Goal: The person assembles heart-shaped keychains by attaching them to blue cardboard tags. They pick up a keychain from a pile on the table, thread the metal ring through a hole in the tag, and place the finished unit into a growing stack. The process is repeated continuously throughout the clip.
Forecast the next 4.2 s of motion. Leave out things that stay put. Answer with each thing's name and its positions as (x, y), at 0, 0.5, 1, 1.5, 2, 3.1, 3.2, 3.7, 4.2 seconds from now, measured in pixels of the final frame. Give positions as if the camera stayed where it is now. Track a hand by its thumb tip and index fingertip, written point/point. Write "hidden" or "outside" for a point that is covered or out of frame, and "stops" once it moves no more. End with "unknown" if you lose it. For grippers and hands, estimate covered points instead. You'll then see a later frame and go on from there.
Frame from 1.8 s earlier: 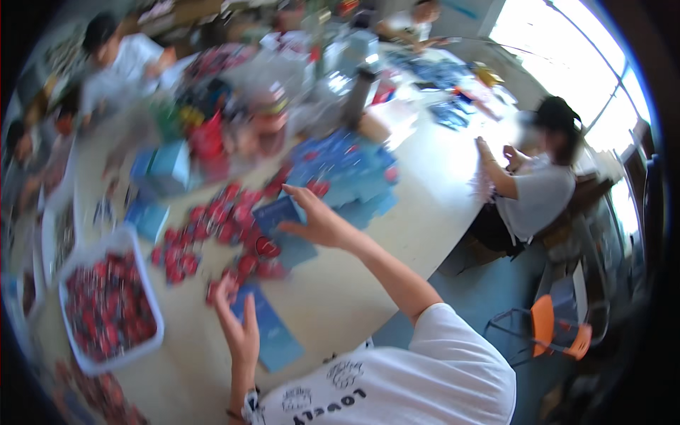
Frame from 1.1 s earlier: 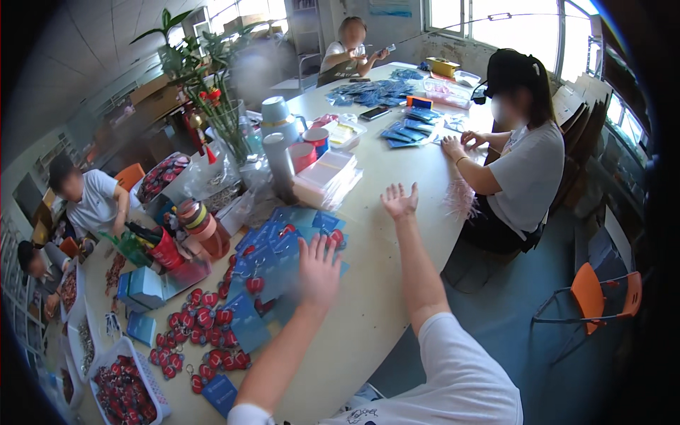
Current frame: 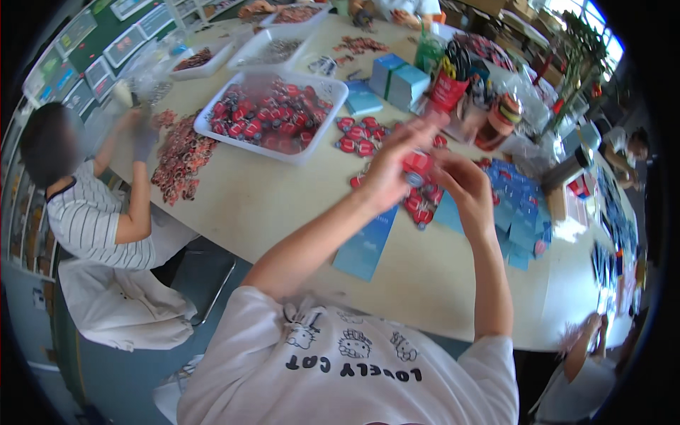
red heart keychain: (416, 166) (319, 157) (281, 86) (271, 51) outside hidden hidden hidden hidden
blue cardboard tag: (362, 246) (362, 246) (362, 246) (362, 246) (362, 246) (362, 246) (362, 246) (361, 242) (342, 225)
left hand: (419, 129)/(435, 114) (297, 130)/(328, 112) (334, 190)/(333, 200) (345, 195)/(344, 207) (341, 182)/(347, 194) (334, 197)/(335, 189) (342, 193)/(343, 177) (363, 237)/(344, 214) (341, 218)/(333, 213)
right hand: (436, 172)/(434, 157) (345, 122)/(345, 107) (291, 61)/(292, 53) (279, 37)/(280, 35) outside (407, 144)/(402, 133) (414, 181)/(412, 170) (373, 176)/(374, 167) (368, 173)/(367, 165)

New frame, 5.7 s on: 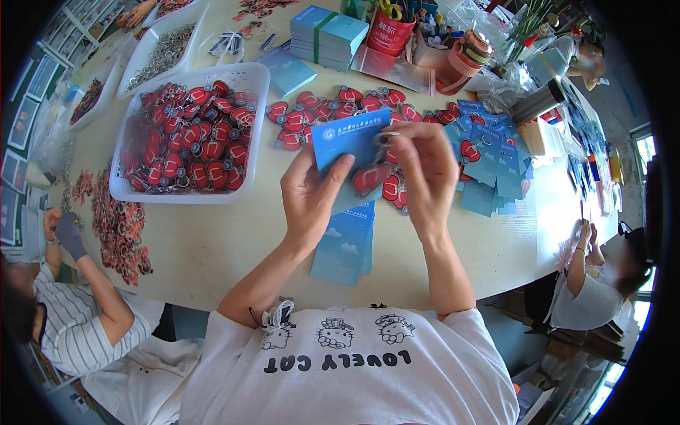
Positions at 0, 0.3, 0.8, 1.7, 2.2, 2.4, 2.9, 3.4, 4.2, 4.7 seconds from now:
blue cardboard tag: (351, 157) (358, 159) (354, 164) (363, 169) (365, 192) (369, 189) (371, 193) (363, 193) (489, 154) hidden
red heart keychain: (370, 178) (371, 185) (368, 190) (369, 198) (368, 222) (371, 218) (375, 223) (369, 224) hidden hidden
pile of red heart keychains: (345, 112) (345, 112) (345, 112) (345, 112) (345, 112) (345, 112) (345, 112) (345, 112) (365, 127) (361, 129)
left hand: (345, 156)/(343, 139) (351, 156)/(350, 140) (349, 160)/(350, 146) (351, 165)/(351, 149) (356, 187)/(356, 166) (363, 183)/(363, 168) (363, 188)/(362, 173) (354, 190)/(353, 170) (416, 168)/(428, 134) (406, 178)/(416, 147)
right hand: (394, 142)/(394, 136) (376, 156)/(381, 145) (370, 164)/(378, 152) (379, 156)/(396, 130) (371, 183)/(392, 152) (378, 182)/(398, 150) (379, 183)/(394, 141) (374, 186)/(374, 176) (471, 154)/(486, 134) (488, 160)/(481, 137)

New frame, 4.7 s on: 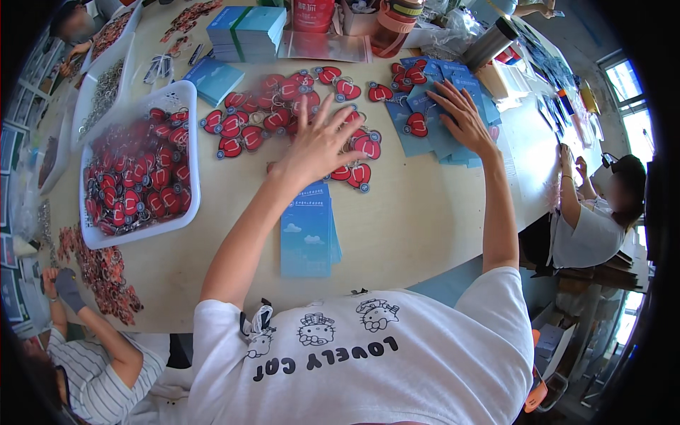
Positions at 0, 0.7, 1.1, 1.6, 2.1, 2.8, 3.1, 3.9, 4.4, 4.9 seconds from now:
blue cardboard tag: (305, 237) (305, 237) (299, 237) (261, 223) (269, 195) (257, 189) (271, 187) hidden hidden hidden
red heart keychain: hidden hidden hidden (299, 158) (315, 198) (308, 191) (312, 207) hidden hidden hidden
blue cardboard tag: hidden hidden hidden (297, 244) (297, 244) (297, 244) (297, 244) (300, 232) (273, 201) (270, 177)
pile of red heart keychains: (295, 117) (264, 114) stops
left hand: (358, 154)/(361, 119) (306, 175)/(311, 148) (305, 223)/(273, 195) (263, 209)/(258, 199) (295, 173)/(290, 160) (287, 176)/(283, 159) (296, 175)/(279, 151) (291, 216)/(279, 216) (254, 193)/(251, 183) (257, 170)/(255, 159)
right hand: (445, 114)/(431, 91) (324, 106)/(321, 82) (328, 168)/(325, 157) (332, 152)/(327, 143) (311, 160)/(309, 152) (310, 156)/(327, 129) (312, 165)/(321, 162) (286, 172)/(268, 163) (358, 144)/(355, 129) (363, 156)/(360, 148)

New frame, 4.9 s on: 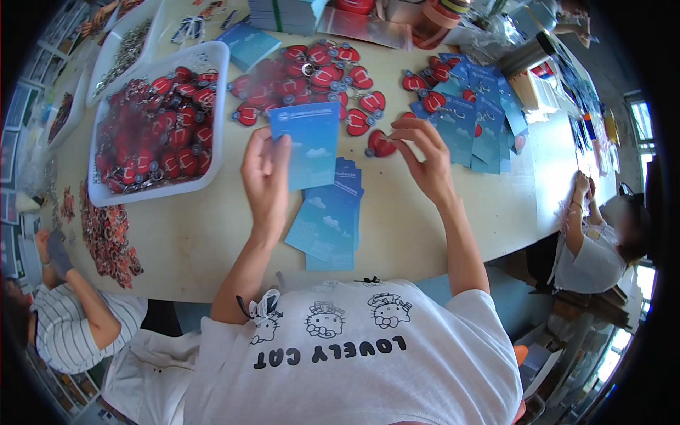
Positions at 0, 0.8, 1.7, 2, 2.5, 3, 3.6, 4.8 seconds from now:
blue cardboard tag: (306, 146) (344, 148) (350, 155) (369, 164) hidden hidden hidden hidden
red heart keychain: (381, 143) (359, 170) (359, 187) (360, 194) hidden hidden hidden hidden
blue cardboard tag: (323, 222) (323, 222) (323, 222) (323, 222) (331, 222) (296, 190) (318, 155) hidden
red heart keychain: hidden hidden hidden hidden hidden (351, 160) (338, 178) hidden
left hand: (288, 139)/(288, 127) (343, 143)/(342, 126) (337, 144)/(339, 120) (336, 160)/(323, 134) (336, 207)/(309, 183) (292, 178)/(285, 171) (324, 145)/(321, 129) (333, 203)/(311, 185)
right hand: (397, 142)/(395, 133) (371, 122)/(394, 105) (369, 136)/(369, 124) (397, 145)/(406, 118) (331, 142)/(326, 127) (360, 113)/(353, 117) (352, 126)/(366, 112) (302, 137)/(298, 127)

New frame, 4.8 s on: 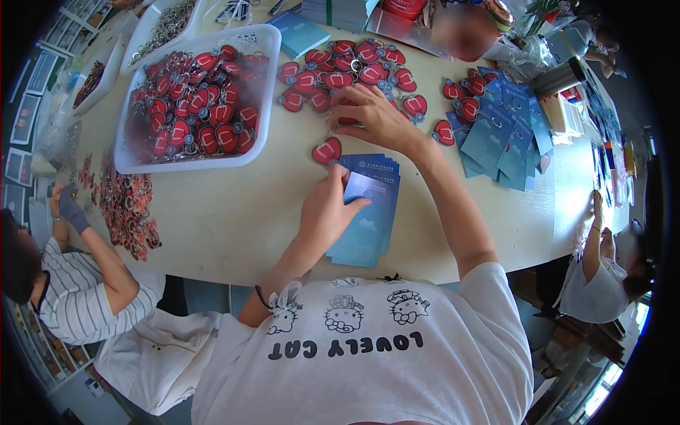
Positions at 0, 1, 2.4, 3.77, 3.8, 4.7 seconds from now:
blue cardboard tag: (361, 218) (368, 137) (498, 139) hidden hidden hidden
red heart keychain: (327, 151) (383, 188) (501, 149) stops
blue cardboard tag: hidden (368, 224) (365, 172) (383, 119) (384, 119) (395, 126)
left hand: (367, 199)/(347, 178) (371, 145)/(363, 133) (373, 190)/(341, 155) (387, 118)/(382, 106) (386, 118)/(381, 106) (393, 130)/(386, 117)
right hand: (343, 130)/(341, 121) (387, 135)/(398, 127) (515, 123)/(541, 107) (402, 126)/(404, 118) (400, 126)/(403, 117) (408, 123)/(418, 117)

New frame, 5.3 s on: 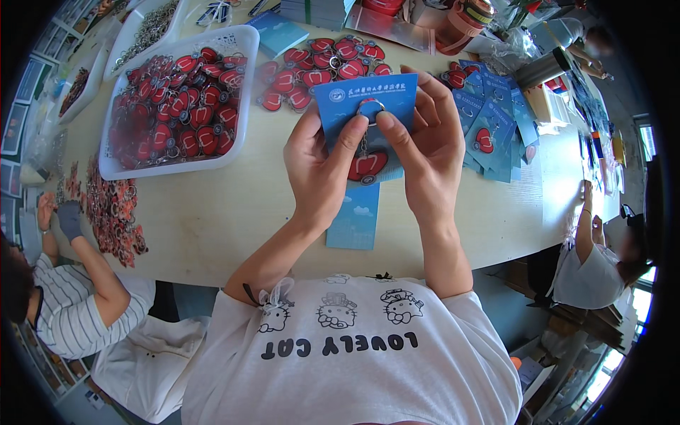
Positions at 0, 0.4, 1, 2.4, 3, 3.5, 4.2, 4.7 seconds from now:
blue cardboard tag: (368, 125) (471, 135) (399, 135) (467, 132) (483, 128) stops
red heart keychain: (367, 166) (447, 143) (391, 166) (444, 147) (468, 150) stops
blue cardboard tag: (354, 217) (354, 217) (354, 217) (354, 217) (352, 204) (335, 193) (312, 200) (334, 108)
red heart keychain: hidden hidden hidden (373, 125) (373, 125) (387, 134) (394, 106) (391, 102)
left hand: (362, 121)/(357, 96) (356, 175)/(326, 141) (396, 117)/(394, 105) (359, 170)/(328, 135) (353, 184)/(333, 154) (322, 167)/(312, 151) (302, 176)/(308, 166) (320, 103)/(319, 92)
right hand: (380, 118)/(411, 70) (481, 121)/(495, 96) (411, 125)/(426, 87) (479, 122)/(491, 104) (377, 132)/(384, 98) (379, 124)/(379, 95) (376, 131)/(379, 123) (378, 102)/(381, 98)

